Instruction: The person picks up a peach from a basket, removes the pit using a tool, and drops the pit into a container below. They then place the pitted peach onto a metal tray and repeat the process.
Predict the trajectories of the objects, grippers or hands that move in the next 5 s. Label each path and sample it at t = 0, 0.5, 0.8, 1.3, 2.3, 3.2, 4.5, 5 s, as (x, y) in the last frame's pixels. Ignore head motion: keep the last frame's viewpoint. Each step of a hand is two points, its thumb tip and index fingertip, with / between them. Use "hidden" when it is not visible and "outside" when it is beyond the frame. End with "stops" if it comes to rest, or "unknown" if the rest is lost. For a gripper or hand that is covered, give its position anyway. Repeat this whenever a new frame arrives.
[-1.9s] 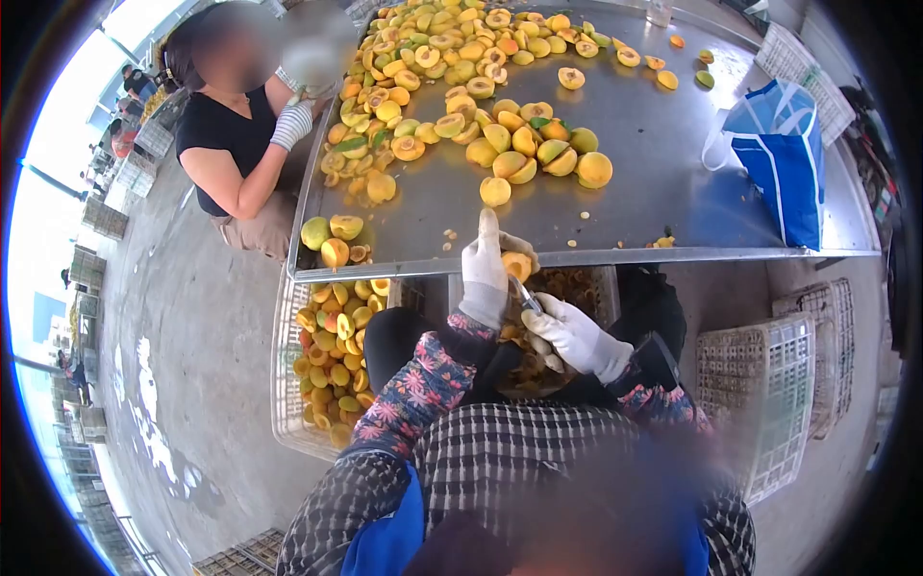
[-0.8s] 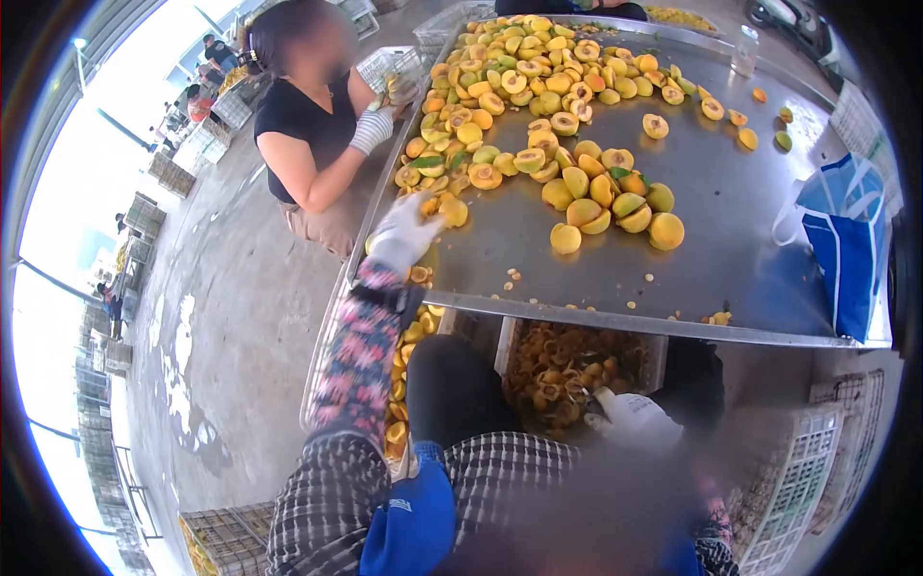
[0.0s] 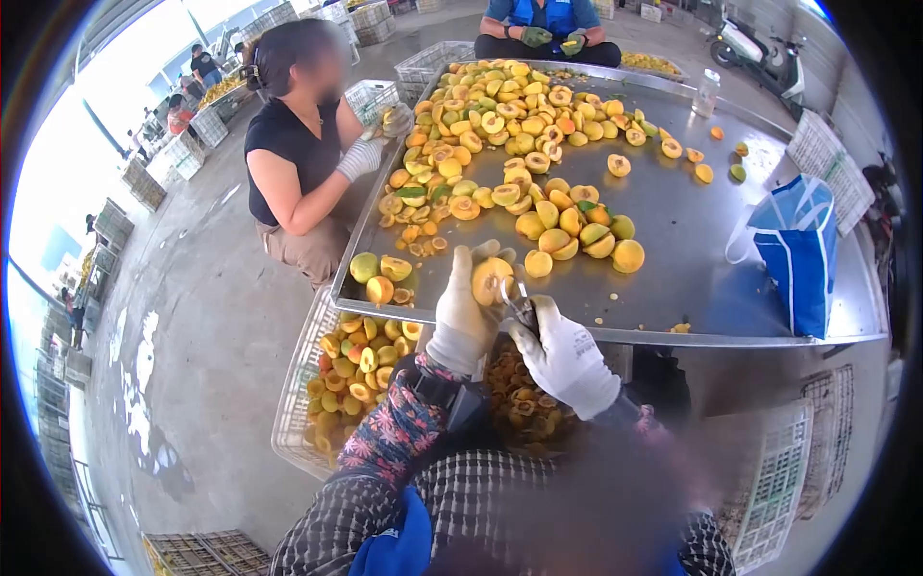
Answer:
metal pitting tool: (516, 302) (519, 332) (520, 343) (518, 351) (566, 406) (565, 398) (529, 333) (520, 343)
yellow peach half: (492, 279) (509, 307) (503, 316) (510, 326) hidden (428, 282) stops
yellow peach half: (538, 264) (538, 264) (538, 264) (538, 264) (538, 264) (561, 250) (510, 311) (514, 319)
left hand: (456, 249)/(490, 249) (476, 273)/(511, 280) (461, 285)/(511, 291) (487, 273)/(521, 311) (443, 288)/(433, 270) (551, 254)/(568, 234) (467, 282)/(510, 276) (482, 268)/(522, 300)
right hand: (523, 330)/(533, 313) (518, 353)/(532, 334) (518, 360)/(523, 339) (514, 366)/(518, 340) (564, 421)/(567, 396) (573, 413)/(571, 387) (525, 351)/(535, 337) (514, 366)/(518, 338)

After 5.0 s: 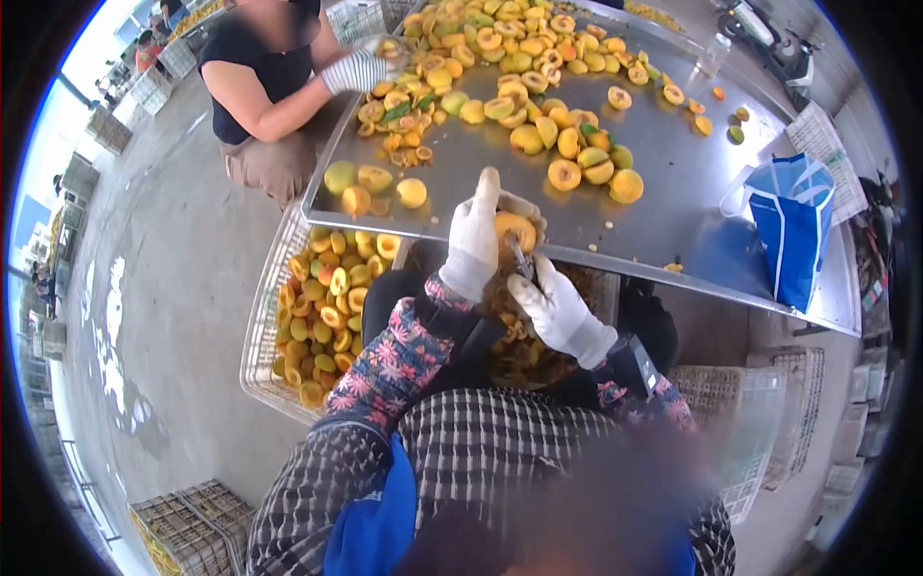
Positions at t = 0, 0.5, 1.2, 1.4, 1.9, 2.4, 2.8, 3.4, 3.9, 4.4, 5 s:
metal pitting tool: (521, 261) (529, 262) (562, 282) (542, 314) (560, 317) (565, 315) (585, 249) (551, 265) (537, 267) (518, 270) (506, 269)
yellow peach half: (515, 233) (522, 235) (553, 248) (536, 243) hidden hidden hidden hidden hidden hidden hidden
yellow peach half: (564, 174) (564, 174) (564, 174) (564, 174) (564, 174) (568, 193) (550, 202) (543, 235) (534, 234) (516, 246) (510, 246)
left hand: (486, 171)/(527, 212) (505, 173)/(536, 223) (535, 191)/(560, 229) (508, 187)/(542, 212) (461, 190)/(447, 165) (575, 199)/(563, 174) (541, 190)/(548, 176) (518, 180)/(533, 198) (511, 189)/(518, 197) (489, 186)/(515, 223) (481, 180)/(499, 222)
right hand: (515, 286)/(517, 255) (523, 278)/(513, 288) (563, 296)/(548, 312) (546, 328)/(544, 326) (565, 336)/(574, 328) (567, 332)/(574, 325) (581, 278)/(588, 254) (547, 285)/(564, 265) (535, 291)/(545, 272) (517, 295)/(527, 271) (511, 286)/(495, 310)

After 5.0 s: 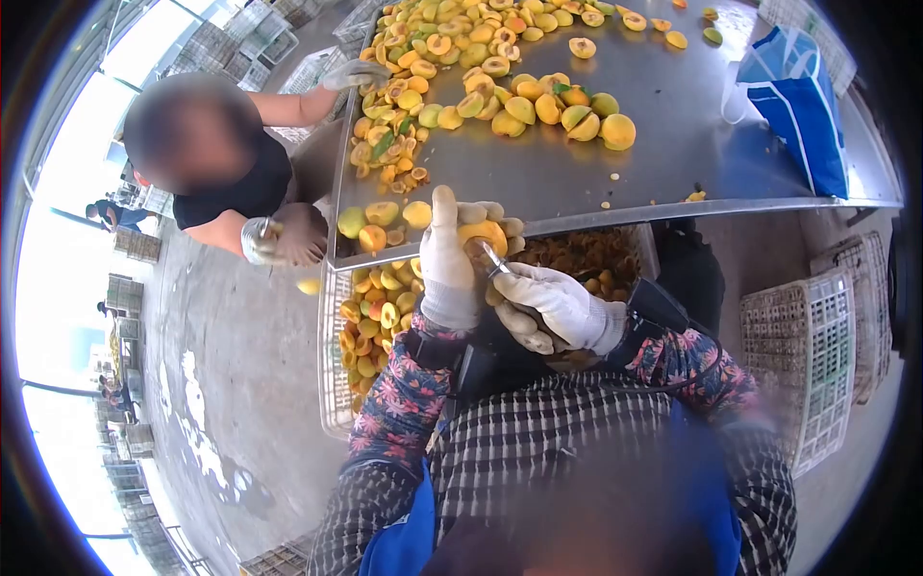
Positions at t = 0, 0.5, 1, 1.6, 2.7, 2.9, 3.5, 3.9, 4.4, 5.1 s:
metal pitting tool: (493, 261) (508, 262) (532, 295) (596, 241) (622, 225) (609, 229) (536, 216) (529, 244) (514, 256) (515, 258)
yellow peach half: (483, 239) (501, 242) (516, 248) hidden hidden hidden hidden hidden hidden hidden
yellow-green peach half: hidden hidden hidden hidden (516, 170) (515, 176) (508, 200) (503, 217) (491, 234) (503, 238)
yellow peach half: (617, 131) (617, 131) (617, 131) (617, 131) (513, 205) (446, 208) stops
orange peach half: hidden hidden hidden (586, 83) (502, 142) (495, 170) stops
left hand: (437, 189)/(475, 218) (465, 187)/(498, 219) (487, 195)/(528, 221) (385, 254)/(376, 237) (525, 181)/(528, 160) (508, 188)/(501, 165) (458, 168)/(498, 160) (458, 192)/(495, 184) (454, 202)/(492, 207) (470, 196)/(503, 212)
right hand: (501, 276)/(496, 302) (521, 275)/(511, 306) (558, 295)/(547, 327) (603, 260)/(595, 267) (621, 245)/(612, 247) (607, 250)/(600, 251) (544, 235)/(552, 223) (526, 262)/(532, 241) (515, 277)/(515, 248) (515, 278)/(520, 266)

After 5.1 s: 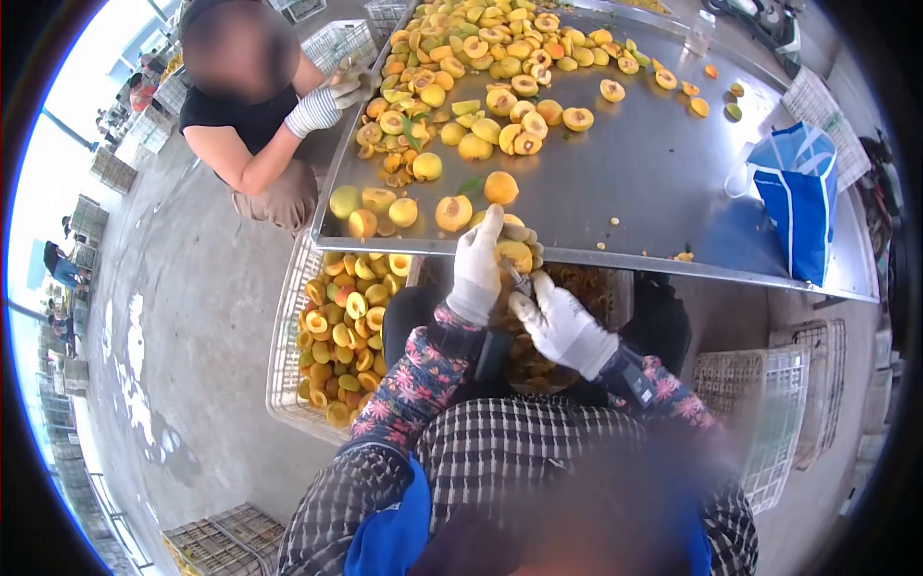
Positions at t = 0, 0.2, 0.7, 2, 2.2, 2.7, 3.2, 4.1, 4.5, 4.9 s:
metal pitting tool: (518, 279) (521, 281) (535, 295) (536, 236) (506, 247) (508, 268) (528, 285) (537, 303) (531, 307) (531, 313)
yellow-green peach half: (513, 258) (516, 260) (492, 252) hidden hidden hidden hidden hidden hidden hidden
yellow peach half: (453, 213) (453, 213) (453, 213) (472, 229) (482, 241) (488, 247) (505, 263) (525, 280) (526, 287) (529, 295)
left hand: (492, 208)/(518, 232) (496, 207)/(521, 232) (464, 207)/(493, 217) (458, 205)/(470, 188) (436, 201)/(483, 203) (448, 215)/(494, 221) (481, 218)/(516, 225) (518, 238)/(539, 262) (522, 248)/(531, 267) (521, 249)/(538, 277)
right hand: (515, 299)/(519, 287) (516, 296)/(514, 309) (547, 303)/(531, 324) (529, 264)/(532, 230) (515, 270)/(524, 252) (513, 289)/(518, 269) (527, 300)/(530, 281) (535, 317)/(539, 304) (524, 318)/(526, 325) (529, 322)/(526, 344)

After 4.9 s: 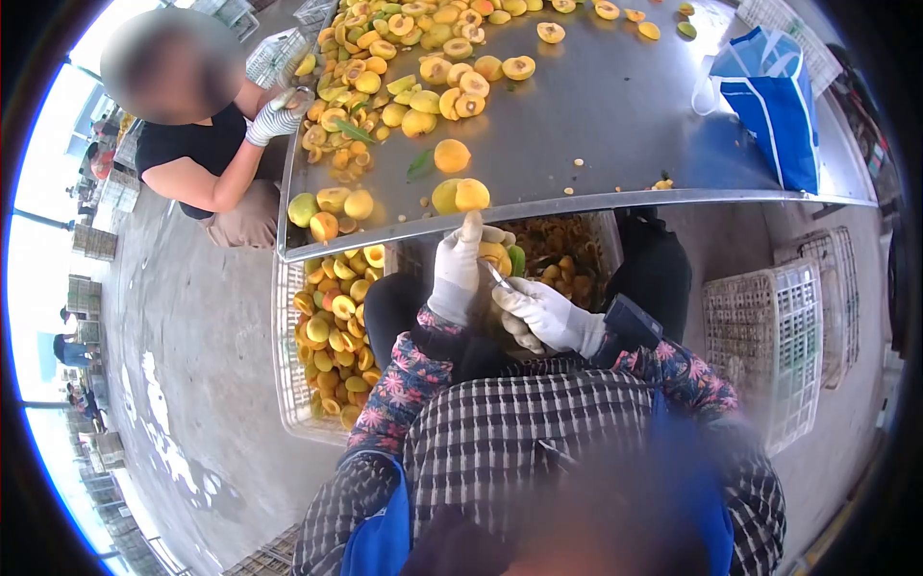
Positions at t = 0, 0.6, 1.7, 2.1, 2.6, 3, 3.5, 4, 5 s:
metal pitting tool: (499, 278) (538, 289) (538, 288) (500, 224) (481, 251) (479, 251) (499, 254) (494, 255) (494, 272)
yellow peach half: (472, 196) (472, 196) (478, 183) (452, 213) (458, 226) (457, 230) (479, 229) (476, 227) (484, 243)
left hand: (473, 214)/(501, 238) (458, 222)/(484, 223) (487, 179)/(477, 159) (408, 180)/(449, 174) (413, 190)/(450, 191) (414, 199)/(447, 197) (438, 192)/(472, 194) (436, 203)/(473, 209) (441, 203)/(482, 223)
right hand: (499, 289)/(501, 311) (549, 303)/(546, 315) (546, 300)/(540, 268) (508, 253)/(508, 220) (485, 268)/(494, 242) (481, 271)/(486, 249) (498, 275)/(505, 256) (499, 277)/(499, 253) (492, 291)/(491, 276)

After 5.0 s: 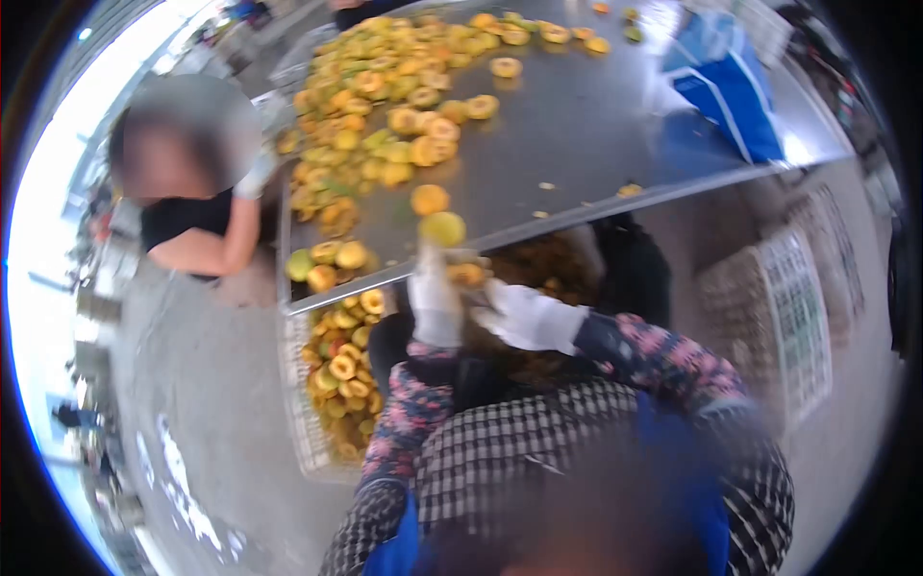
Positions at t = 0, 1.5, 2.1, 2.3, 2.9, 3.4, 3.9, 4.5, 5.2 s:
metal pitting tool: (477, 298) hidden hidden hidden hidden hidden hidden (507, 334) (513, 336)
left hand: (420, 242)/(460, 255) (382, 291)/(375, 284) (378, 294)/(371, 285) (379, 295)/(372, 286) (289, 234)/(281, 226) (404, 225)/(399, 207) (384, 225)/(380, 218) (455, 241)/(436, 246) (453, 225)/(442, 208)
right hand: (477, 315)/(475, 302) (530, 341)/(520, 309) (532, 348)/(526, 318) (530, 350)/(526, 315) (523, 342)/(508, 317) (519, 343)/(506, 316) (521, 344)/(510, 320) (519, 343)/(511, 321) (523, 351)/(522, 330)

